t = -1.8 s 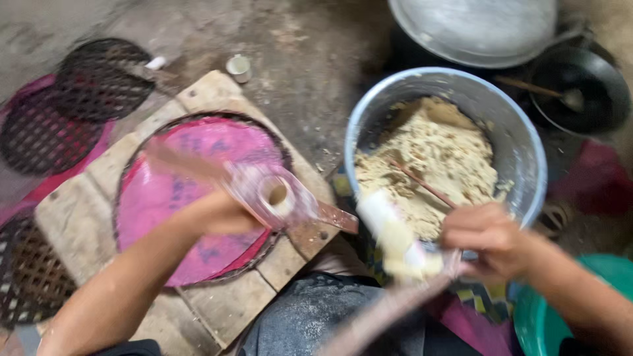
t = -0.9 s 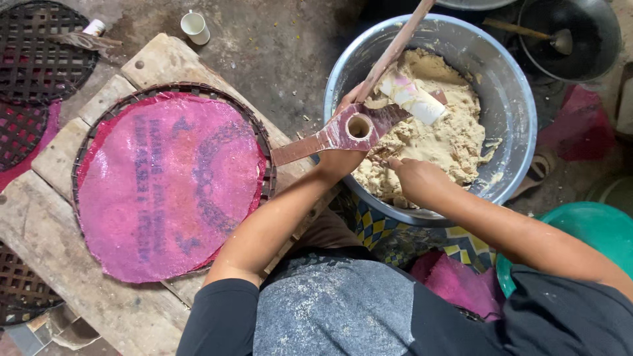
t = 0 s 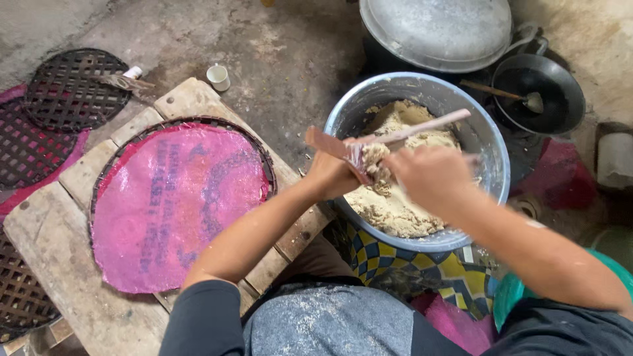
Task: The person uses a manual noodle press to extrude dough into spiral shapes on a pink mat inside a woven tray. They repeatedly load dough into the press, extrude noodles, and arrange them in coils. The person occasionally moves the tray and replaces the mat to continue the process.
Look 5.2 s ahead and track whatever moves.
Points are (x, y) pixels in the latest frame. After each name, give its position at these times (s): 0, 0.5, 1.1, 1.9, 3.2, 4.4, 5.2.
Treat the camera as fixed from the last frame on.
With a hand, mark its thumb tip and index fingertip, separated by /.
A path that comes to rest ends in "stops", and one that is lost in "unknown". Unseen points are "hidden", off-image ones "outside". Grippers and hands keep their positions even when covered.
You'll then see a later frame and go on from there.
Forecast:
wooden noodle press barrel with handles: (354, 158) (353, 146) (344, 134) (340, 123) (353, 155) (346, 129) (345, 130)
wooden press plunger with white piston: (401, 136) (400, 120) (382, 95) (368, 80) (407, 125) (386, 96) (403, 95)
reddish wooden dough stick: (425, 164) (427, 151) (437, 149) (381, 169) (452, 162) (383, 172) (441, 126)
left hand: (369, 179)/(375, 138) (370, 167)/(377, 119) (366, 139)/(357, 96) (359, 125)/(335, 82) (373, 177)/(374, 124) (369, 142)/(361, 92) (350, 161)/(359, 154)
right hand: (410, 167)/(406, 159) (399, 154)/(391, 144) (433, 156)/(433, 151) (390, 187)/(385, 163) (413, 172)/(404, 158) (399, 189)/(393, 161) (450, 142)/(445, 118)

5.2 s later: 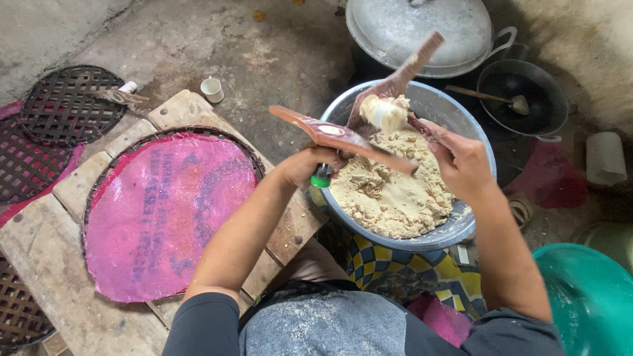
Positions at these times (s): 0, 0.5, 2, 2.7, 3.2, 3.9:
wooden noodle press barrel with handles: (332, 135) (288, 131) (50, 253) (71, 269) (80, 261) (95, 223)
wooden press plunger with white piston: (386, 101) (317, 77) (98, 185) (76, 238) (81, 230) (105, 199)
reddish wooden dough stick: (423, 129) (414, 161) (249, 216) stops
left hand: (338, 165)/(347, 158) (311, 151)/(315, 148) outside outside outside (49, 245)/(90, 222)
right hand: (433, 144)/(427, 121) (415, 158)/(418, 135) (123, 192)/(150, 220) (107, 225)/(170, 232) (109, 219)/(172, 222) (122, 202)/(152, 203)

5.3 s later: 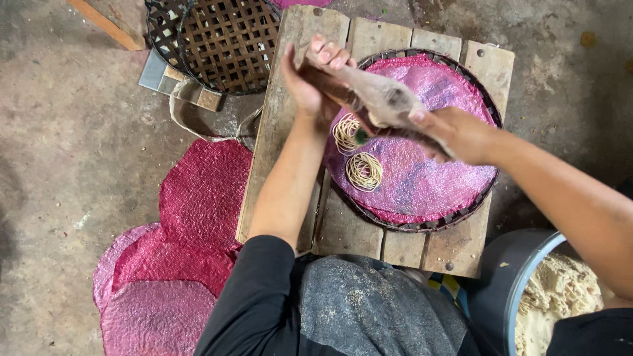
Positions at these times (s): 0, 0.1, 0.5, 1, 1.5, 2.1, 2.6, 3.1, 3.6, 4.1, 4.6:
wooden noodle press barrel with handles: (366, 111) (375, 109) (382, 105) (403, 101) (400, 78) (421, 73) (414, 70) (444, 44) (510, 131) (483, 154) (421, 193)
wooden press plunger with white piston: (390, 99) (397, 92) (405, 89) (431, 86) (422, 64) (440, 57) (439, 56) (471, 44) (538, 142) (518, 160) (441, 187)
round woven tray lined with pink mat: (411, 138) (411, 138) (411, 138) (411, 138) (411, 138) (411, 138) (418, 145) (413, 146) (410, 145) (411, 157) (411, 157)
left hand: (283, 31)/(317, 46) (290, 21)/(324, 33) (347, 61)/(379, 82) (347, 39)/(373, 32) outside outside (386, 14)/(418, 51) (397, 59)/(397, 50) (340, 116)/(349, 115) (378, 139)/(394, 109) (364, 114)/(387, 135)
right hand: (419, 110)/(431, 150) (422, 105)/(434, 138) (429, 107)/(425, 126) (457, 108)/(430, 132) (445, 76)/(440, 109) (460, 70)/(459, 92) (460, 70)/(448, 85) (481, 54)/(459, 59) (537, 191)/(485, 162) (532, 202)/(486, 201) (462, 205)/(455, 213)

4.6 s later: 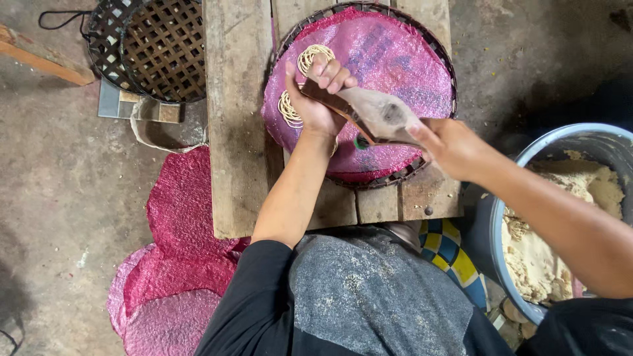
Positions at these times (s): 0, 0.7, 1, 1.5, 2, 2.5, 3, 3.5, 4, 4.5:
wooden noodle press barrel with handles: (368, 127) (386, 131) (382, 112) (395, 93) (411, 243) (543, 176) (548, 182) (560, 181) (563, 179) (591, 148)
wooden press plunger with white piston: (386, 115) (407, 115) (407, 102) (420, 87) (441, 263) (609, 339) (627, 183) outside outside outside
reddish wooden dough stick: (577, 287) (577, 287) (577, 287) (577, 287) (577, 287) (577, 287) (588, 270) (554, 241) (524, 215) (630, 279)
left hand: (286, 59)/(314, 74) (305, 65)/(333, 81) (314, 54)/(366, 61) (351, 121)/(348, 90) (419, 259)/(434, 242) (520, 213)/(536, 213) (551, 214)/(543, 212) (578, 205)/(587, 188) (582, 203)/(592, 182) (613, 164)/(624, 132)
right hand: (411, 127)/(413, 141) (432, 127)/(439, 144) (433, 116)/(441, 128) (443, 106)/(440, 108) (473, 275)/(485, 210) outside (592, 282)/(625, 280) (600, 224)/(594, 224) (532, 232)/(535, 233) (623, 290)/(614, 276)

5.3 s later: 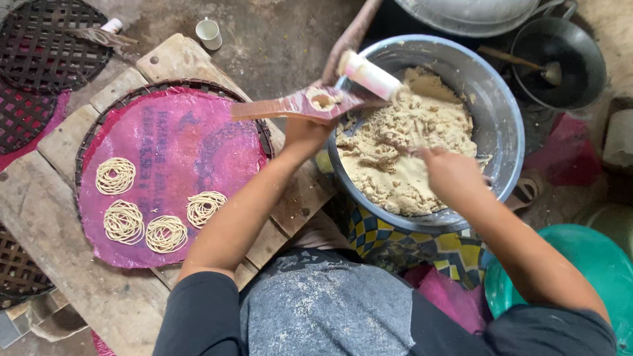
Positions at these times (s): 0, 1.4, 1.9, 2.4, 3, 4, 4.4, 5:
wooden noodle press barrel with handles: (318, 103) (359, 129) (341, 128) (324, 125) (348, 111) (341, 125) (228, 204) (142, 183)
wooden press plunger with white piston: (352, 65) (420, 98) (404, 95) (382, 87) (397, 61) (390, 66) (270, 173) (158, 153)
reddish wooden dough stick: (420, 146) (462, 128) (467, 132) (464, 131) (400, 108) hidden hidden (282, 182)
left hand: (346, 110)/(340, 91) (384, 146)/(379, 105) (368, 148)/(366, 101) (362, 143)/(361, 96) (369, 111)/(362, 62) (347, 154)/(355, 146) (253, 223)/(249, 195) (176, 204)/(170, 172)
right hand: (436, 167)/(419, 153) (420, 146)/(424, 135) (463, 143)/(460, 132) (455, 135)/(451, 130) (413, 143)/(408, 114) (418, 132)/(447, 68) (291, 176)/(252, 141) (186, 161)/(186, 180)

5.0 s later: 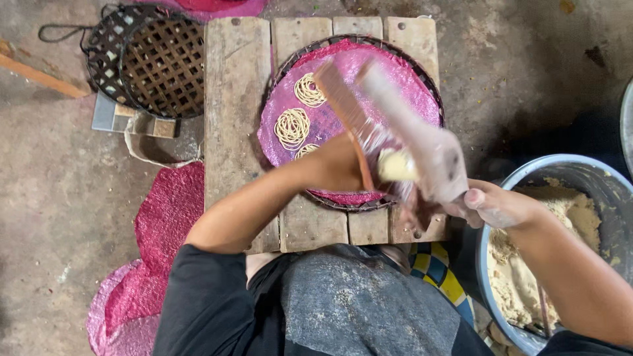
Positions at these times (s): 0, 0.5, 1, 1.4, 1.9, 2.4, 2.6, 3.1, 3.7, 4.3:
wooden noodle press barrel with handles: (374, 156) (350, 115) (343, 98) (347, 96) (358, 88) (405, 162) (405, 151) (406, 147) (417, 138) (396, 130)
wooden press plunger with white piston: (430, 158) (381, 88) (368, 76) (372, 75) (385, 77) (438, 145) (435, 137) (430, 134) (447, 129) (421, 112)
left hand: (389, 196)/(400, 165) (282, 28)/(298, 31) (269, 16)/(286, 23) (272, 18)/(293, 21) (323, 67)/(350, 99) (336, 68)/(382, 72) (348, 67)/(371, 84) (345, 61)/(372, 79) (393, 105)/(404, 120) (329, 44)/(367, 52)
right hand: (470, 194)/(415, 185) (414, 106)/(409, 124) (396, 99)/(408, 135) (401, 99)/(411, 130) (407, 102)/(402, 117) (466, 164)/(436, 179) (453, 161)/(449, 183) (452, 153)/(445, 178) (469, 151)/(456, 163) (445, 128)/(427, 153)

